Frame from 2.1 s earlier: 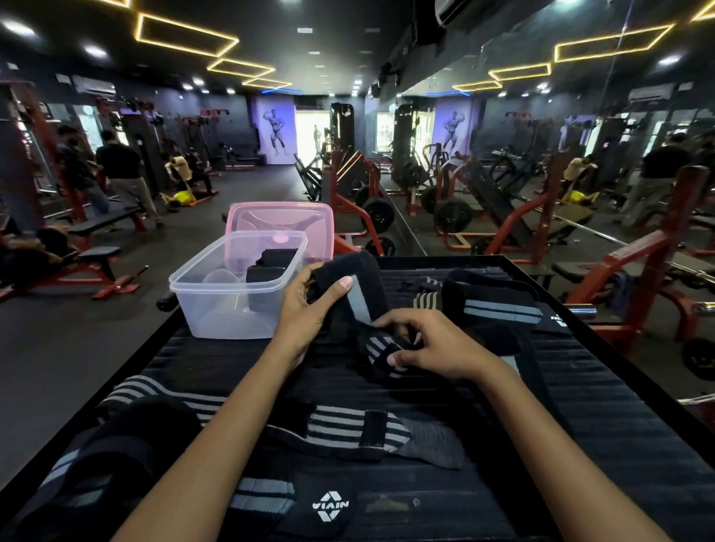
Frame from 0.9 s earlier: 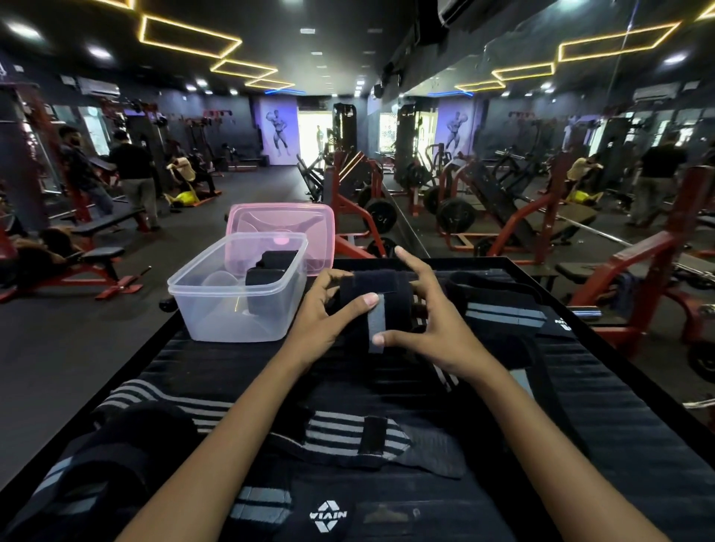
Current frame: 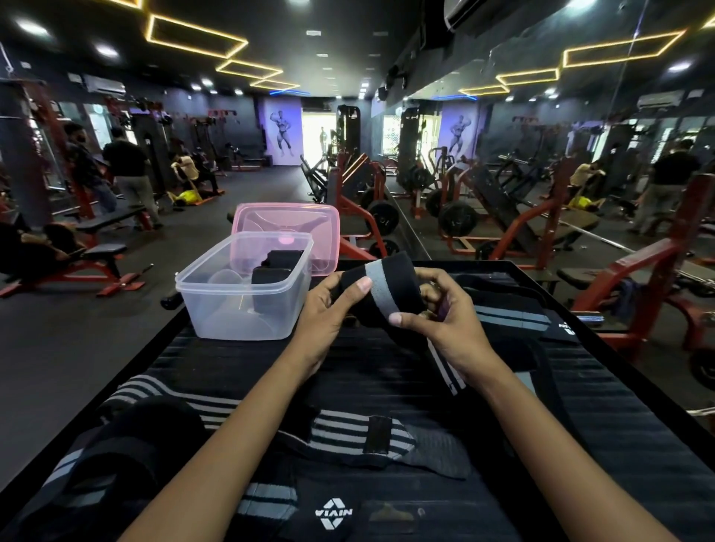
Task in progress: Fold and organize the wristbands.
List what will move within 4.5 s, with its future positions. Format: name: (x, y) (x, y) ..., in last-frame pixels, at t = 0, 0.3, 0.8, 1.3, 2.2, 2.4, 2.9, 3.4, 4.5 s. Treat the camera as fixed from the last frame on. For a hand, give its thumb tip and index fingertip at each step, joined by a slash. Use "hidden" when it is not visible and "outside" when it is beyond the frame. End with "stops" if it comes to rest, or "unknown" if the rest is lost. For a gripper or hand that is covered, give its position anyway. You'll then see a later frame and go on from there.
black wrist wrap with one grey stripe: (382, 291) (384, 290) (375, 308) (377, 317) (375, 310) (359, 290) (327, 293) stops
left hand: (370, 281)/(374, 273) (363, 274)/(385, 278) (364, 300)/(395, 313) (384, 316)/(416, 358) (375, 310)/(367, 291) (355, 323)/(338, 305) (342, 347)/(329, 333) (342, 350)/(330, 333) (392, 347)/(389, 335)
right hand: (391, 321)/(403, 278) (390, 311)/(403, 275) (380, 331)/(381, 296) (387, 318)/(376, 294) (373, 309)/(373, 297) (346, 288)/(367, 273) (317, 280)/(346, 264) (299, 295)/(335, 273) (384, 318)/(387, 308)

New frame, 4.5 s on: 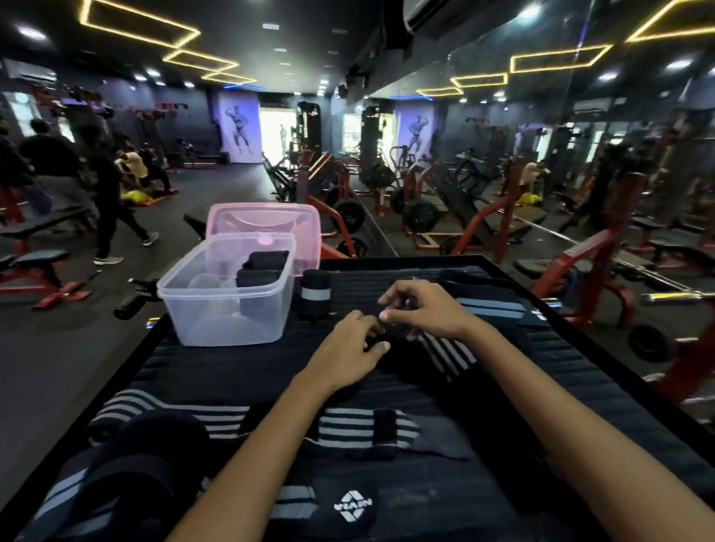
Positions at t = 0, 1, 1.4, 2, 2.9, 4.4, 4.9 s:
black wrist wrap with one grey stripe: hidden (532, 322) (442, 308) (390, 332) (397, 329) (470, 261) (420, 370)
left hand: (389, 342)/(384, 331) (490, 349)/(480, 335) (438, 290)/(439, 269) (380, 372)/(391, 304) (362, 367)/(376, 336) (337, 272)/(345, 266) (363, 292)/(360, 275)
right hand: (380, 315)/(381, 305) (525, 269)/(527, 267) (449, 229)/(430, 252) (406, 244)/(404, 252) (467, 251)/(477, 238) (568, 228)/(568, 221) (429, 375)/(417, 369)

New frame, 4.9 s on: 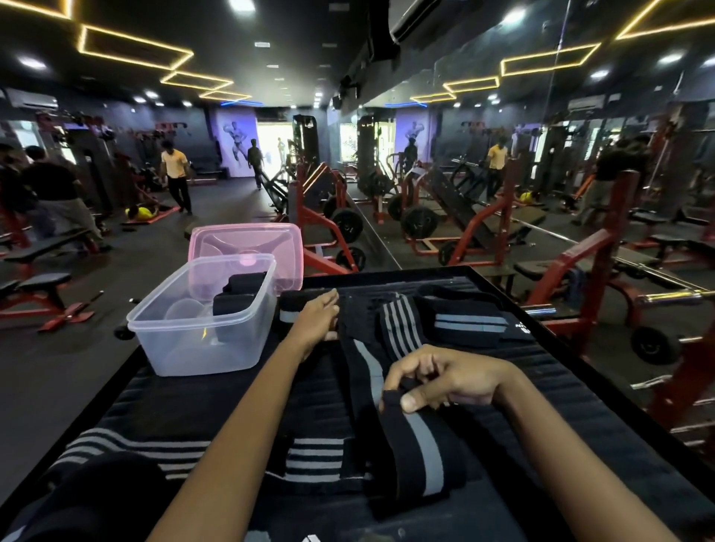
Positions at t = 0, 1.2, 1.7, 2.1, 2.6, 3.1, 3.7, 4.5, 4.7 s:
black wrist wrap with one grey stripe: (391, 397) (359, 352) (355, 350) (355, 347) (350, 346) (348, 345) (352, 337) stops
left hand: (340, 313)/(339, 295) (359, 347)/(346, 296) (342, 332)/(349, 312) (352, 341)/(346, 318) (343, 339)/(343, 315) (347, 340)/(339, 313) (347, 338)/(343, 324) (345, 333)/(342, 317) (352, 344)/(343, 321)
right hand: (394, 405)/(380, 399) (359, 326)/(367, 315) (353, 350)/(350, 314) (346, 342)/(350, 325) (345, 342)/(351, 320) (347, 362)/(352, 330) (353, 355)/(354, 322) (350, 354)/(354, 322) (352, 353)/(360, 317)

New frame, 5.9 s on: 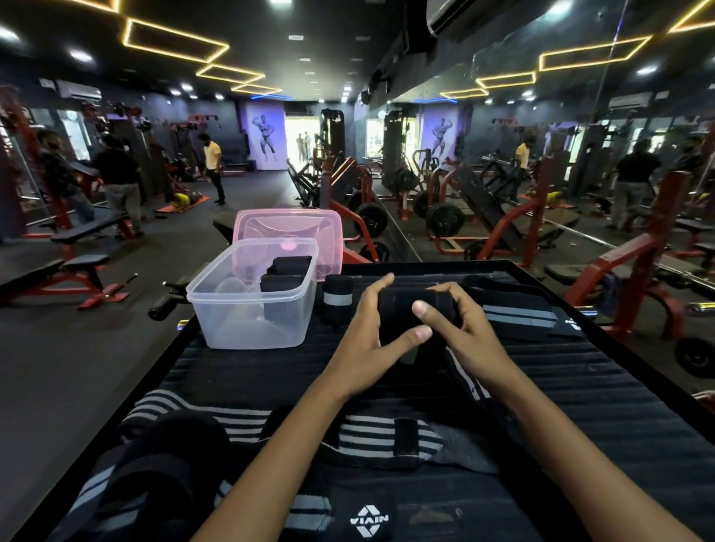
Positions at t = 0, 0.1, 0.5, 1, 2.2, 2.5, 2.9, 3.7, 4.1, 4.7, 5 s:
black wrist wrap with one grey stripe: (413, 316) (417, 318) (408, 314) (405, 314) (393, 306) (393, 300) (392, 305) (377, 296) (383, 298) stops
left hand: (427, 328)/(402, 281) (424, 330)/(406, 282) (417, 328)/(400, 278) (419, 330)/(402, 277) (391, 293)/(399, 304) (380, 285)/(405, 300) (380, 290)/(408, 321) (383, 323)/(362, 304) (359, 311)/(316, 285) (353, 303)/(336, 282) (356, 307)/(345, 291)
right hand: (418, 307)/(416, 304) (419, 304)/(416, 303) (416, 326)/(419, 297) (418, 327)/(421, 295) (410, 326)/(416, 273) (415, 322)/(418, 275) (415, 318)/(420, 283) (373, 297)/(372, 298) (378, 298)/(377, 298) stops

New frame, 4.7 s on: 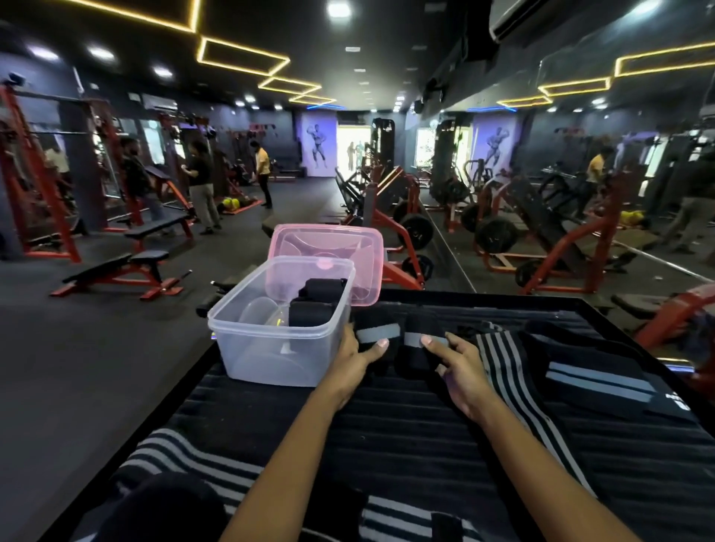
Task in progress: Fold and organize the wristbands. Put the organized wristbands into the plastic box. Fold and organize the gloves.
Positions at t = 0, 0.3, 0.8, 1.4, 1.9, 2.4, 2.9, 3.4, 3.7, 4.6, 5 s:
black wrist wrap with one grey stripe: (378, 339) (382, 339) (387, 326) (257, 282) (269, 302) (282, 317) (279, 321) (288, 317) (300, 317) stops
black wrist wrap with one grey stripe: (423, 344) (422, 344) (426, 344) (348, 265) (316, 295) (311, 316) (308, 318) (321, 316) stops
left hand: (389, 342)/(372, 314) (393, 348)/(381, 326) (396, 334)/(368, 305) (269, 294)/(254, 261) (268, 315)/(278, 288) (283, 332)/(290, 325) (284, 331)/(285, 324) (298, 307)/(274, 323) (313, 283)/(300, 291) (423, 438)/(426, 436) (417, 438)/(425, 437)
right hand: (421, 341)/(417, 335) (423, 341)/(420, 337) (429, 340)/(438, 341) (330, 274)/(348, 239) (304, 312)/(311, 278) (310, 335)/(303, 310) (315, 322)/(312, 321) (318, 303)/(327, 302) (368, 325)/(375, 321) (435, 473)/(440, 457) outside/(432, 505)

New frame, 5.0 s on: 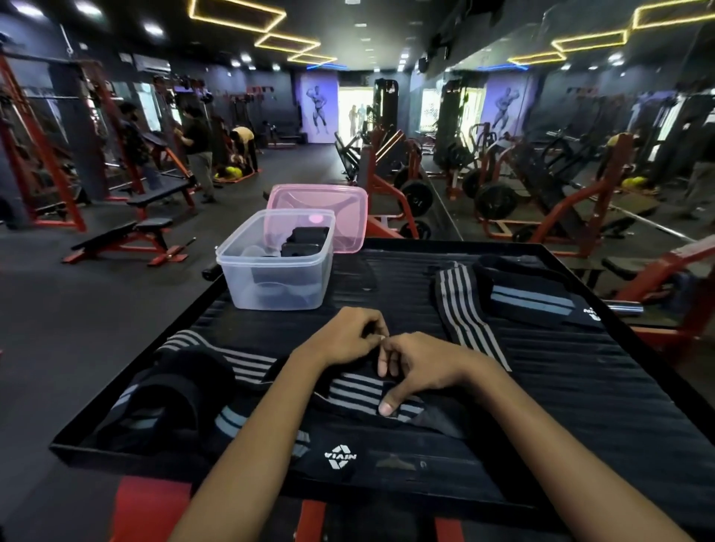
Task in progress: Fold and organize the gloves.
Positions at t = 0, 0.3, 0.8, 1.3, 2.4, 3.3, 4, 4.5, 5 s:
black wrist wrap with four grey stripes: (330, 386) (337, 387) (386, 324) (430, 276) (390, 307) (396, 346) (406, 318) stops
left hand: (378, 338)/(385, 338) (384, 333)/(389, 339) (389, 322)/(359, 333) (372, 337)/(361, 325) (380, 363)/(394, 352) (394, 414)/(417, 382) (410, 314)/(403, 288) (397, 295)/(396, 285) (396, 301)/(402, 286)
right hand: (382, 415)/(384, 377) (382, 416)/(381, 370) (447, 284)/(458, 279) (484, 225)/(492, 215) (412, 276)/(418, 252) (400, 350)/(389, 339) (403, 304)/(408, 279) (412, 289)/(415, 281) (406, 301)/(409, 286)

